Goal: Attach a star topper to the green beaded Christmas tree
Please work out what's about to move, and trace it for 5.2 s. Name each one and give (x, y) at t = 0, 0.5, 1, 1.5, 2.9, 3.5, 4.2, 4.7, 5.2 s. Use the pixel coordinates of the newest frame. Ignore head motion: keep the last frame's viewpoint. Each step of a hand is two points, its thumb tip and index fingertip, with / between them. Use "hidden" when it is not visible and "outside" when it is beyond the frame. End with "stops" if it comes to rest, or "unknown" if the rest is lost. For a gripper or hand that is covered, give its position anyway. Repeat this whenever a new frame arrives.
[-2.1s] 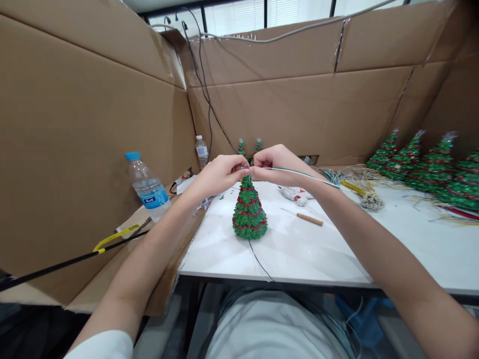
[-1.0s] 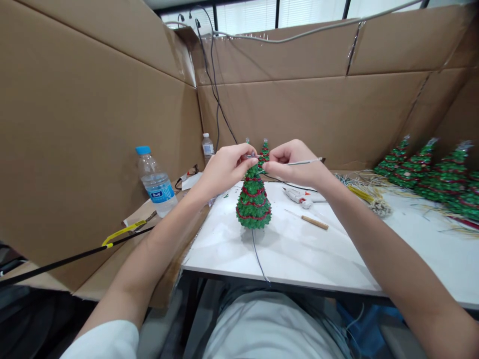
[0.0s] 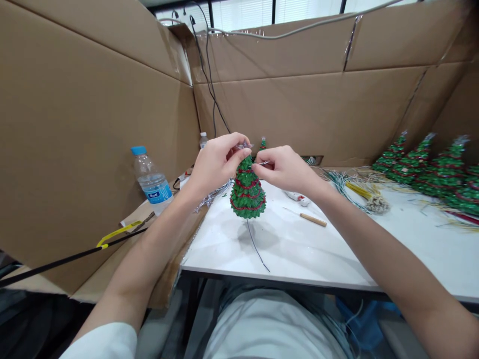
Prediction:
green beaded Christmas tree: (248, 191) (249, 195) (248, 196) (250, 202) (251, 210) (251, 211) (252, 214) (254, 219) (253, 219)
clear star topper with wire leads: (243, 148) (244, 148) (245, 149) (245, 151) (249, 158) (252, 161) (254, 165) (258, 171) (256, 171)
left hand: (249, 151)/(249, 152) (250, 152)/(250, 152) (249, 154)/(250, 154) (249, 153)/(250, 156) (251, 162)/(252, 165) (253, 165)/(253, 168) (256, 168)/(256, 171) (259, 173)/(258, 175) (257, 173)/(256, 176)
right hand: (258, 166)/(270, 173) (253, 166)/(271, 175) (243, 171)/(272, 174) (247, 172)/(242, 160) (252, 186)/(253, 184) (252, 182)/(259, 187) (254, 190)/(259, 188) (256, 196)/(262, 192) (255, 196)/(263, 192)

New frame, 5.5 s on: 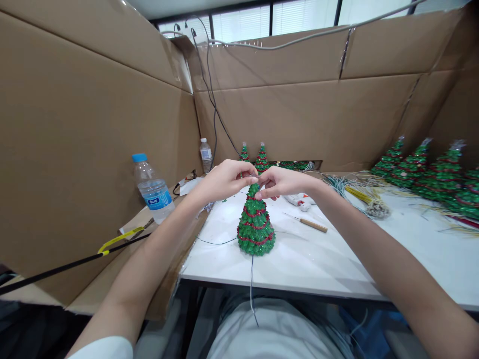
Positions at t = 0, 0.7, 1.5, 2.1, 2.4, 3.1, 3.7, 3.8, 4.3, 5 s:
white hot glue gun: (299, 200) (299, 200) (307, 199) (318, 159) (315, 193) (291, 205) (287, 206) (286, 206) (280, 217) (279, 221)
left hand: (256, 180)/(256, 183) (256, 177)/(255, 179) (248, 187)/(252, 177) (247, 189)/(251, 178) (247, 188)/(251, 179) (247, 189)/(251, 180) (251, 182)/(252, 180) (252, 178)/(253, 179) stops
right hand: (255, 201)/(264, 198) (295, 187)/(290, 190) (312, 198)/(301, 192) (304, 177)/(306, 181) (300, 196)/(314, 201) (298, 203)/(308, 206) (298, 202)/(307, 206) (298, 202)/(306, 206) stops

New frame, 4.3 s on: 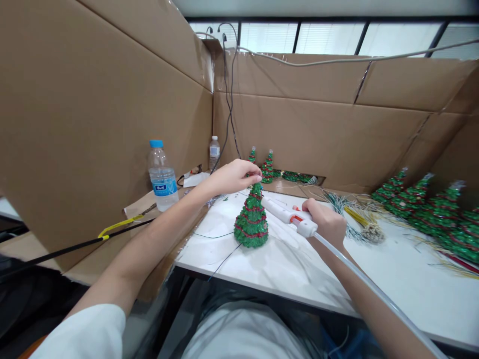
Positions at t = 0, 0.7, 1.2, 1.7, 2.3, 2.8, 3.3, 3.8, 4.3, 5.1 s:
white hot glue gun: (290, 216) (290, 218) (290, 218) (291, 219) (291, 219) (291, 219) (290, 219) (291, 220) (298, 206) (299, 206)

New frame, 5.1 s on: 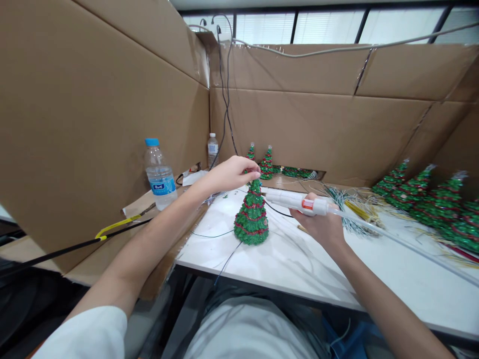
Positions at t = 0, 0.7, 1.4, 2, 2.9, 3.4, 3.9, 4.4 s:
white hot glue gun: (299, 201) (295, 203) (292, 183) (293, 183) (294, 186) (294, 189) (295, 192) (294, 194)
right hand: (293, 208)/(305, 213) (297, 207)/(306, 212) (295, 193)/(306, 193) (297, 195)/(307, 196) (300, 194)/(306, 196) (299, 192)/(308, 196) (300, 194)/(312, 199) (299, 197)/(314, 201)

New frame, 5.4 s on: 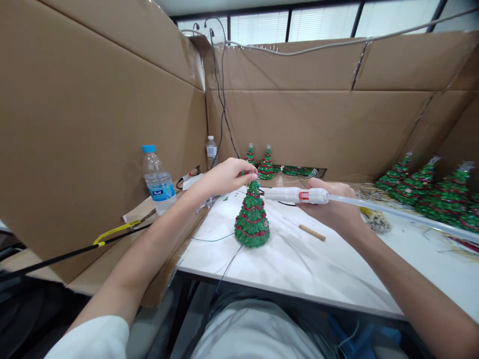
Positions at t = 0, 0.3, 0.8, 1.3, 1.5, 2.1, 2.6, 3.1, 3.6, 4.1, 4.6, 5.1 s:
white hot glue gun: (297, 195) (300, 194) (311, 197) (313, 211) (312, 213) (314, 214) (317, 216) stops
wooden-handled awl: (310, 231) (310, 231) (310, 231) (310, 231) (310, 231) (310, 231) (306, 229) (300, 203) (291, 162) (305, 182) (289, 194) (287, 198)
left hand: (257, 177)/(256, 181) (256, 176)/(256, 181) (258, 176)/(254, 182) (258, 176)/(255, 180) (258, 176)/(255, 181) (258, 176)/(255, 180) (257, 176)/(255, 181) (256, 176)/(255, 180) (256, 177)/(253, 182) (256, 177)/(254, 182) (257, 177)/(255, 181) (255, 189)/(255, 180)
right hand: (300, 197)/(317, 201) (302, 198)/(319, 200) (317, 199)/(323, 201) (329, 213)/(321, 205) (330, 215)/(321, 205) (330, 216)/(318, 204) (300, 230)/(302, 232) (297, 223)/(287, 219) (287, 171)/(285, 162) (291, 169)/(285, 178) (285, 181)/(275, 194) (282, 184)/(274, 195)

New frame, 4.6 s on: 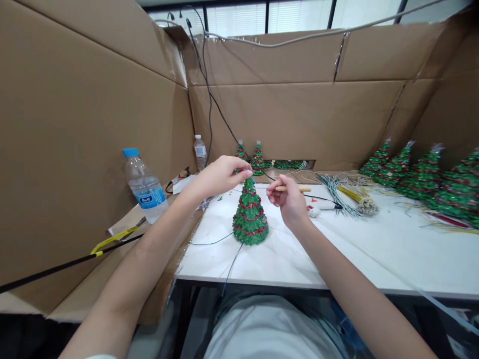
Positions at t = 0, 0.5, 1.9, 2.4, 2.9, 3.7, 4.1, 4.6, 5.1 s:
clear star topper with wire leads: (249, 171) (248, 171) (249, 172) (249, 172) (248, 172) (249, 172) (249, 172) (249, 178) (251, 180)
left hand: (252, 174)/(250, 178) (251, 186)/(250, 177) (251, 181)/(249, 180) (250, 181)/(249, 180) (250, 182)/(248, 180) (251, 187)/(249, 178) (245, 184)/(249, 168) (248, 185)/(250, 190) (249, 187)/(251, 192)
right hand: (280, 175)/(272, 190) (277, 179)/(270, 191) (279, 182)/(267, 198) (279, 179)/(268, 195) (281, 179)/(269, 194) (283, 177)/(274, 189) (285, 175)/(276, 188) stops

